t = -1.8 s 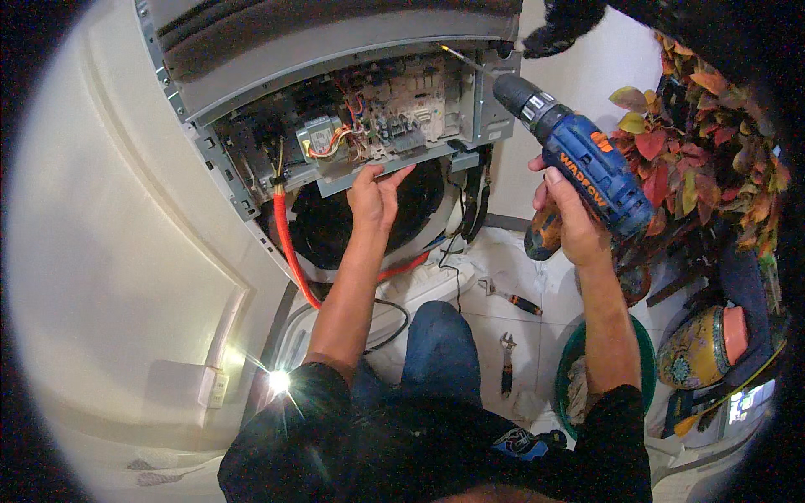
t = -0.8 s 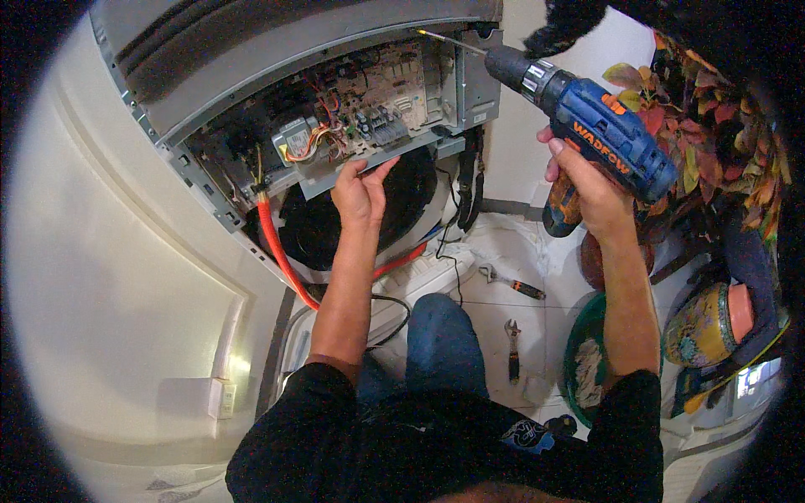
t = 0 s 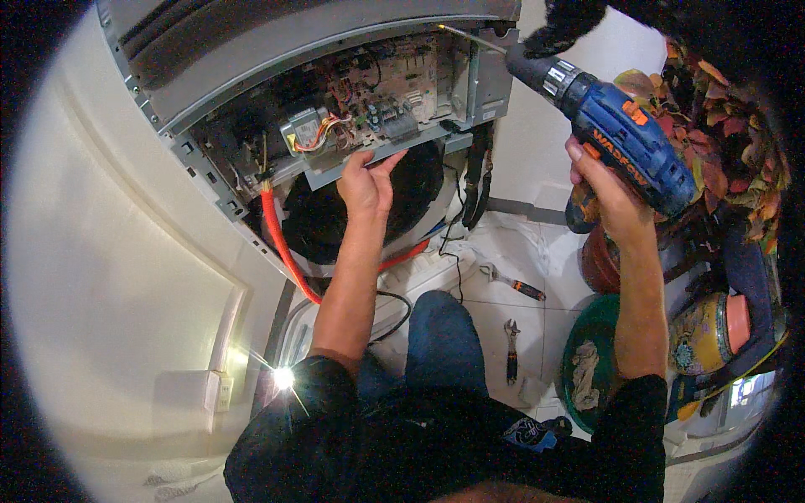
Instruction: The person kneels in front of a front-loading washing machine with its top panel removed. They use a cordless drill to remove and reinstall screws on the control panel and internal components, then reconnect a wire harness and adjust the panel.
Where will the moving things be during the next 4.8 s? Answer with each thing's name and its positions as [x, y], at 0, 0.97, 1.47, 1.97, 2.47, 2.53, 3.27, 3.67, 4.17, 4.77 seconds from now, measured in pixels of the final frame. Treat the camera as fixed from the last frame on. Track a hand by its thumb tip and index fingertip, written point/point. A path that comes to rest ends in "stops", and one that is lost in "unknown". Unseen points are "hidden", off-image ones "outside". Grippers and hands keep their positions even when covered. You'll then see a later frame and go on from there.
blue cordless drill: [614, 126] [605, 137] [605, 126] [594, 133] [594, 123] [588, 127] [593, 129] [585, 160] [580, 136] [580, 130]
right hand: [570, 151]/[572, 152] [570, 158]/[570, 160] [564, 147]/[563, 140] [549, 152]/[549, 153] [547, 149]/[549, 154] [543, 150]/[546, 151] [544, 155]/[545, 155] [543, 176]/[571, 121] [534, 159]/[534, 152] [535, 146]/[536, 149]

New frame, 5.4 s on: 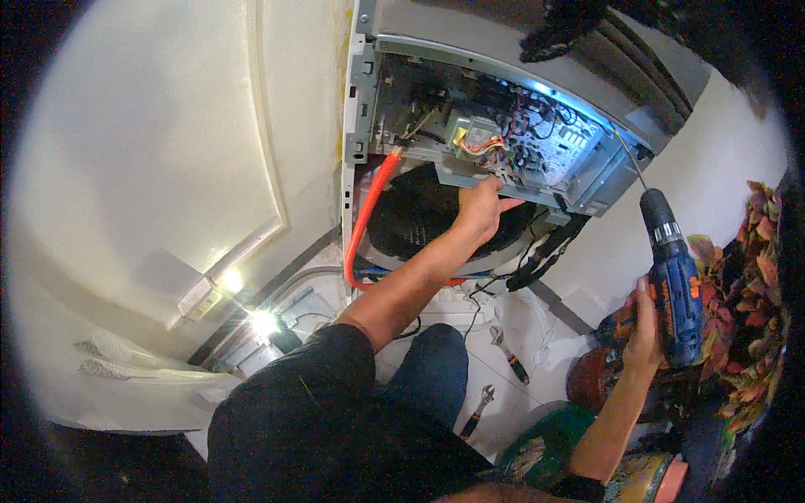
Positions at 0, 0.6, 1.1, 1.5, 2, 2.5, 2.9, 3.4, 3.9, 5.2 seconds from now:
blue cordless drill: [672, 279] [673, 280] [674, 283] [683, 275] [663, 320] [576, 403] [531, 433] [496, 478] [483, 469] [481, 414]
metal control box with circuit board: [497, 132] [494, 134] [498, 138] [501, 138] [501, 142] [510, 156] hidden hidden hidden [482, 148]
left hand: [500, 180]/[494, 166] [501, 181]/[497, 170] [496, 181]/[494, 169] [493, 181]/[490, 175] [493, 190]/[495, 183] [500, 198]/[505, 193] [493, 236]/[504, 232] [398, 361]/[396, 357] [407, 356]/[406, 349] [340, 238]/[357, 231]
right hand: [641, 281]/[637, 293] [637, 287]/[638, 288] [639, 283]/[643, 281] [649, 276]/[653, 270] [638, 315]/[679, 288] [552, 404]/[594, 382] [504, 432]/[524, 420] [473, 472]/[490, 467] [462, 466]/[503, 456] [445, 414]/[493, 382]

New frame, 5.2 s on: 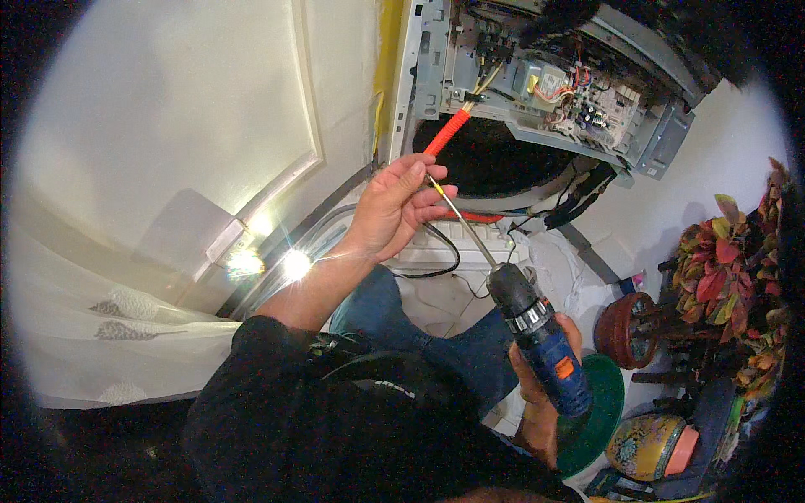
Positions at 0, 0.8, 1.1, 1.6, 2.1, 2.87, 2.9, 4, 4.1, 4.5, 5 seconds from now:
blue cordless drill: [546, 350] [548, 346] [540, 352] [542, 339] [536, 338] [535, 241] [532, 234] [488, 166] [468, 151] [565, 295] [460, 306]
metal control box with circuit board: [560, 88] [562, 83] [568, 83] [565, 84] [574, 81] [572, 82] [571, 81] [573, 81] [572, 79] [578, 99] [578, 99]
small metal screw: [426, 175] [441, 152] [449, 175] [454, 175] [446, 181] [446, 19] [443, 18] hidden hidden hidden hidden
left hand: [412, 166]/[428, 159] [444, 102]/[402, 69] [443, 93]/[401, 66] [444, 112]/[425, 70] [444, 93]/[409, 62] [447, 91]/[407, 62] [445, 91]/[408, 62] [439, 92]/[410, 60] [447, 97]/[419, 60] [436, 135]/[400, 109] [286, 407]/[288, 412]
right hand: [510, 350]/[557, 317] [507, 353]/[562, 314] [503, 357]/[552, 323] [508, 349]/[550, 316] [501, 348]/[535, 313] [508, 246]/[570, 204] [501, 235]/[563, 190] [486, 184]/[517, 105] [471, 182]/[494, 103] [521, 291]/[557, 259] [455, 321]/[452, 285]

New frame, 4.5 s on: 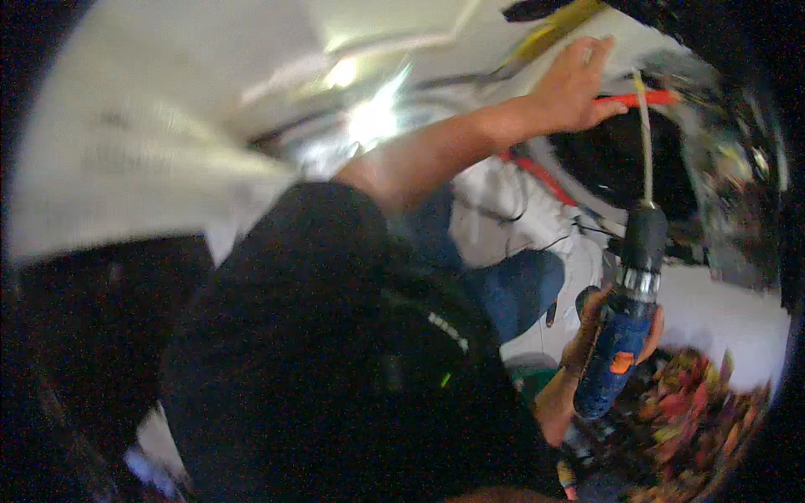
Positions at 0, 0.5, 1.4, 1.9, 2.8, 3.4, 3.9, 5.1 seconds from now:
blue cordless drill: [623, 327] [517, 264] [510, 249] [508, 251] stops
left hand: [611, 103]/[595, 54] [268, 263]/[267, 269] [263, 295]/[261, 293] [265, 286]/[255, 286] [265, 275]/[260, 276] [272, 276]/[267, 277] [244, 287]/[246, 287] [257, 256]/[257, 257]
right hand: [595, 296]/[633, 290] [502, 274]/[523, 239] [499, 266]/[512, 232] stops

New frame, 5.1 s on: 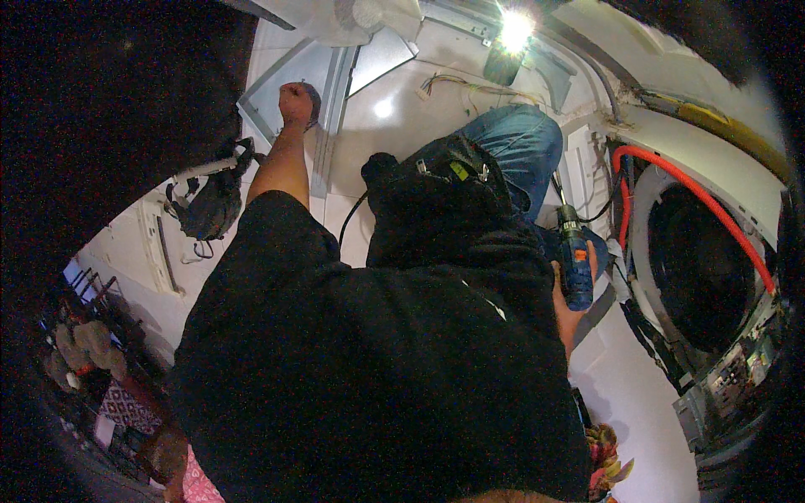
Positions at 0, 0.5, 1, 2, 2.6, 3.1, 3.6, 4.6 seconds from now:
blue cordless drill: [575, 258] [573, 259] [558, 258] [591, 352] [572, 368] [633, 411] [658, 459] [659, 487]
small metal screw: hidden hidden hidden [686, 172] [695, 284] [746, 390] hidden hidden
left hand: [299, 86]/[298, 87] [295, 83]/[293, 90] [304, 69]/[298, 75] [688, 171]/[680, 177] [703, 281]/[696, 283] [749, 386]/[742, 395] unknown
right hand: [557, 263]/[588, 243] [555, 265]/[586, 243] [532, 276]/[581, 243] [571, 345]/[620, 348] [561, 359]/[595, 371] [635, 401]/[651, 425] [663, 448]/[672, 473] [662, 477]/[676, 494]

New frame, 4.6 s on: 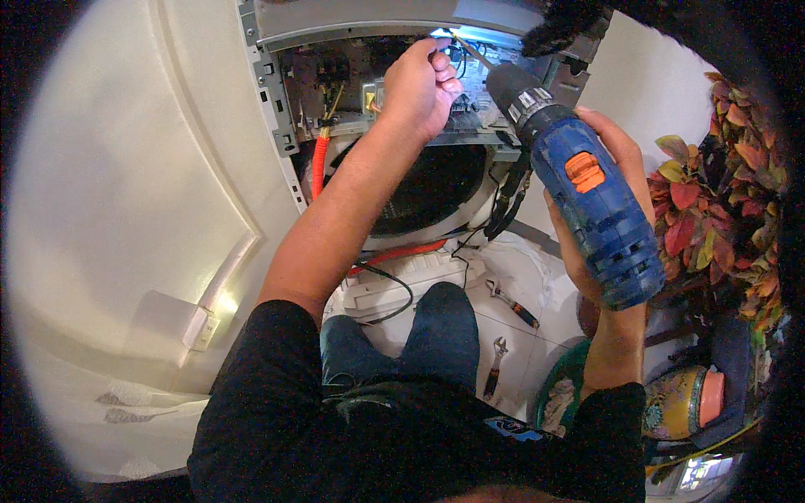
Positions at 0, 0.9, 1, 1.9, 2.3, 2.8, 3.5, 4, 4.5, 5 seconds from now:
blue cordless drill: [581, 182] [552, 255] [548, 252] [521, 287] [445, 311] [365, 300] [306, 296] [295, 291] [361, 307] [469, 350]
small metal screw: [449, 33] [373, 88] [366, 89] [370, 111] [336, 160] [281, 148] [262, 148] [258, 145] [278, 163] [377, 193]
left hand: [436, 43]/[447, 45] [366, 74]/[379, 64] [358, 75]/[370, 65] [356, 103]/[374, 92] [329, 159]/[346, 149] [285, 168]/[303, 155] [276, 156]/[298, 147] [277, 152]/[300, 144] [277, 164]/[303, 151] [363, 170]/[384, 164]
right hand: [565, 188]/[585, 116] [528, 268]/[554, 197] [521, 268]/[550, 195] [492, 297]/[534, 242] [451, 304]/[447, 274] [382, 293]/[366, 252] [331, 296]/[306, 249] [324, 297]/[298, 240] [363, 315]/[364, 259] [447, 356]/[477, 316]

